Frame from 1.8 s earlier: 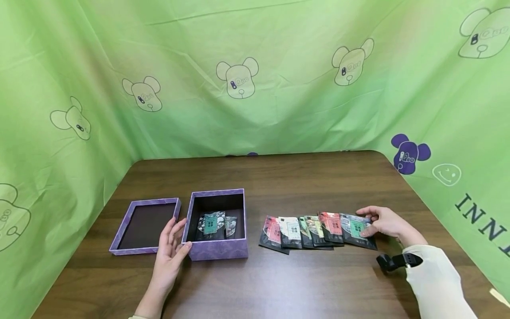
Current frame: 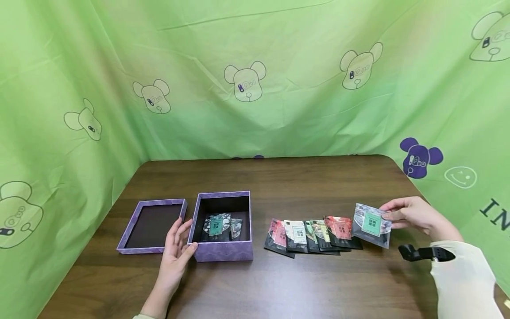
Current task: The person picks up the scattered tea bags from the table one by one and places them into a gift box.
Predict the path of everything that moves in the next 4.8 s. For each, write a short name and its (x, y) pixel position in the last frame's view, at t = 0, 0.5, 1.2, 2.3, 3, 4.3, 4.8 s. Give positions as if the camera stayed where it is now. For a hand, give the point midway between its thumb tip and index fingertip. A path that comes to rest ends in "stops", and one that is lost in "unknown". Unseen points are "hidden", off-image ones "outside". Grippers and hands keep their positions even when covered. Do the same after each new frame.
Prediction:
teal-label tea bag: (371, 225) (353, 214) (322, 203) (259, 199) (223, 211) (219, 226) (219, 226)
right hand: (393, 216) (375, 205) (345, 191) (282, 186) (245, 196) (237, 207) (252, 199)

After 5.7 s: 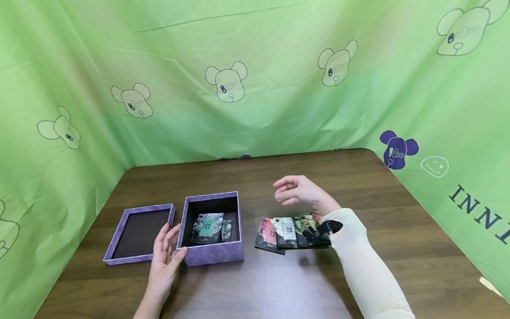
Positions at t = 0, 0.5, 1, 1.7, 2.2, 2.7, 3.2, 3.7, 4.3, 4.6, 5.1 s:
red tea bag: (318, 217) (318, 217) (318, 217) (327, 223) (328, 221) (330, 220) (328, 214) (311, 202) (271, 192) (250, 190) (212, 204)
right hand: (291, 192) (322, 201) (343, 205) (347, 221) (349, 216) (355, 211) (353, 204) (337, 191) (297, 180) (274, 179) (237, 190)

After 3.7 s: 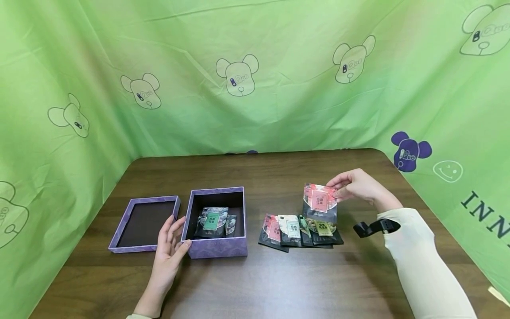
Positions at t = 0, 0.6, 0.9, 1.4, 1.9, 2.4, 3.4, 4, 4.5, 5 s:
red tea bag: (320, 203) (279, 191) (257, 188) (218, 200) (216, 217) (212, 224) stops
right hand: (345, 192) (304, 179) (281, 177) (243, 186) (237, 204) (238, 195) (325, 210) (339, 223) (343, 223) (348, 218)

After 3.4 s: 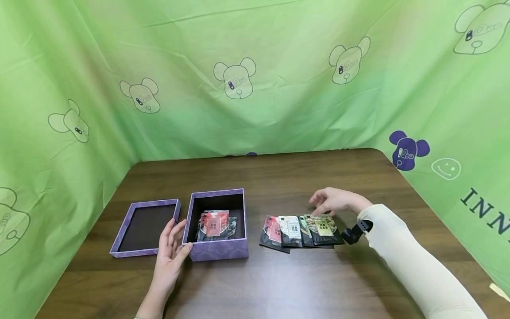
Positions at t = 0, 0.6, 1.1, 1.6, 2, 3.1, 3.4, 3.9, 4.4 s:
yellow-label tea bag: (324, 229) (325, 229) (325, 227) (327, 228) (326, 222) (296, 196) (280, 191) (242, 189) (215, 207)
right hand: (324, 210) (339, 222) (343, 222) (347, 217) (348, 209) (320, 183) (303, 178) (267, 176) (239, 192)

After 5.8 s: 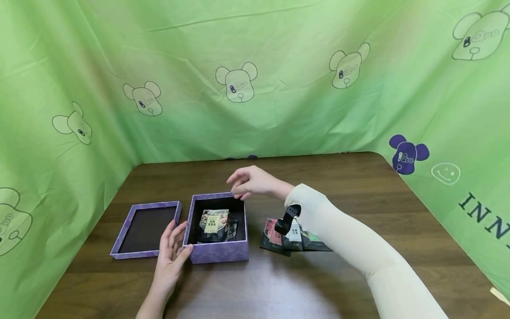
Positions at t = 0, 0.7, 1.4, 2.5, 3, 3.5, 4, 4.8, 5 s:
green-label tea bag: (314, 239) (314, 239) (314, 239) (314, 235) (319, 236) (318, 234) (315, 224) (283, 204) (268, 199)
right hand: (245, 188) (282, 191) (319, 199) (327, 229) (333, 225) (335, 221) (332, 211) (301, 189) (286, 184)

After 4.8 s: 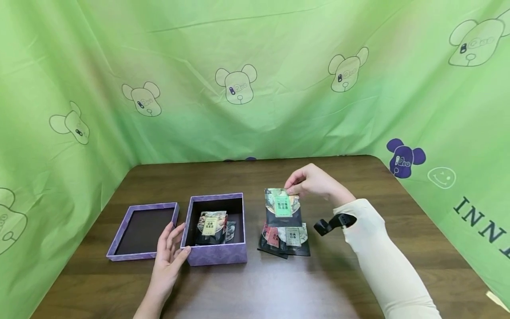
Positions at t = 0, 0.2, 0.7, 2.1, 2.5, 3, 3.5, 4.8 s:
green-label tea bag: (283, 206) (268, 202) (234, 199) (209, 232) stops
right hand: (300, 192) (285, 187) (253, 184) (231, 203) (241, 199) (280, 201) (304, 217) (317, 227)

